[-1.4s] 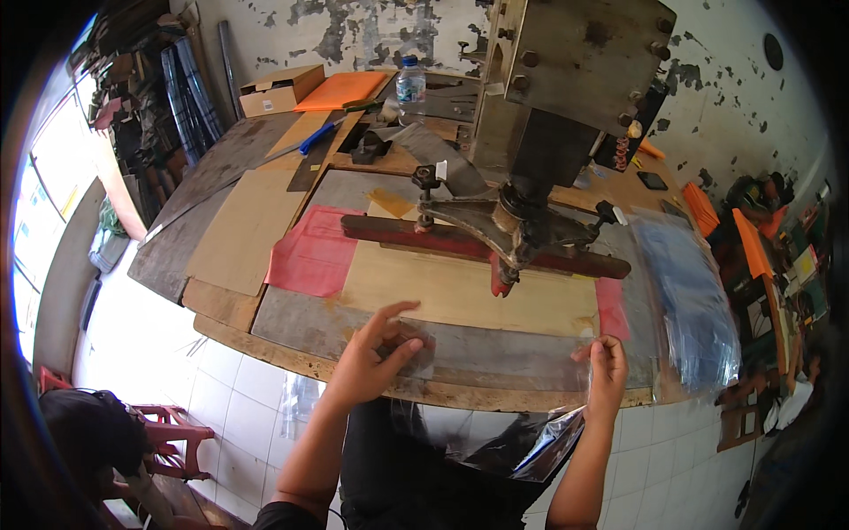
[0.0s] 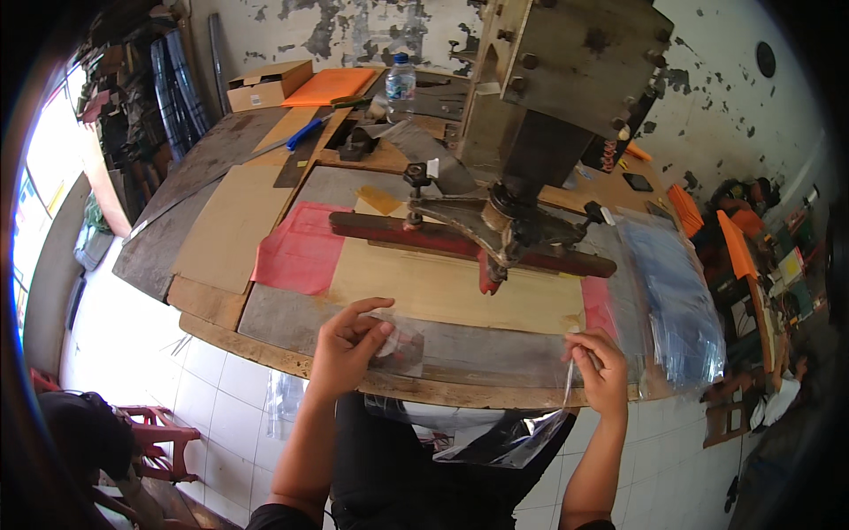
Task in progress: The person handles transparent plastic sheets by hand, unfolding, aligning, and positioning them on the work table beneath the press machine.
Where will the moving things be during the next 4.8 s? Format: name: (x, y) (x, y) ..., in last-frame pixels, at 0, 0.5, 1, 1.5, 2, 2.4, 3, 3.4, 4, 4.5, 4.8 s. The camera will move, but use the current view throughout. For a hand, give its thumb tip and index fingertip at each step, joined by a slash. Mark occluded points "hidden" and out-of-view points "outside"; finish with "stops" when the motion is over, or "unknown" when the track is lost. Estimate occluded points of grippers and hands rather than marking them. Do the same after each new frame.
left hand: (388, 327)/(388, 302) (383, 324)/(385, 302) (382, 324)/(384, 302) (384, 324)/(385, 301) (393, 335)/(392, 314) (395, 336)/(394, 314) (368, 327)/(365, 304) (354, 323)/(349, 299) (345, 324)/(339, 298) (342, 318)/(335, 293) (360, 314)/(354, 289)
right hand: (578, 347)/(572, 336) (564, 368)/(569, 355) (566, 369)/(551, 347) (564, 377)/(562, 366) (579, 368)/(584, 362) (585, 355)/(589, 353) (587, 350)/(589, 345) (589, 346)/(586, 336) (587, 345)/(585, 337) (586, 343)/(593, 330) (573, 336)/(573, 322)

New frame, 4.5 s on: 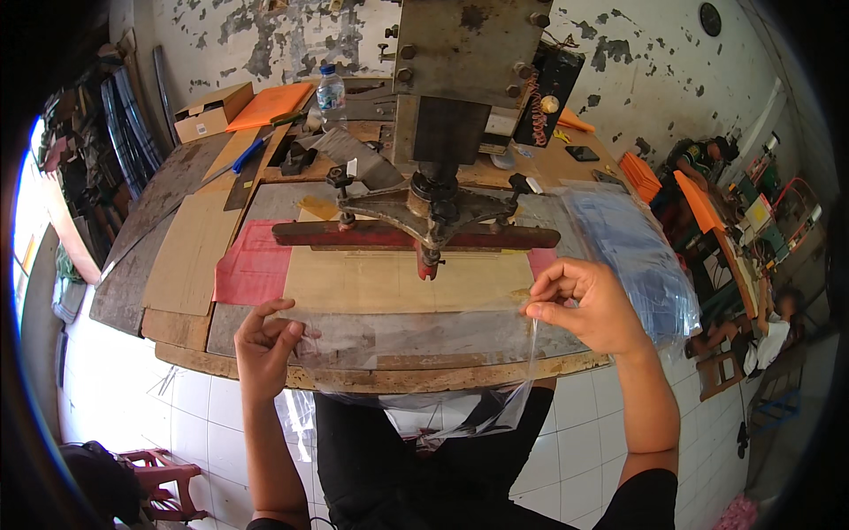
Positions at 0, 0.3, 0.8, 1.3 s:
left hand: (295, 322)/(286, 300) (311, 316)/(303, 293) (316, 328)/(319, 325) (320, 339)/(326, 341)
right hand: (529, 312)/(535, 298) (520, 309)/(519, 294) (519, 324)/(515, 324) (528, 337)/(524, 334)

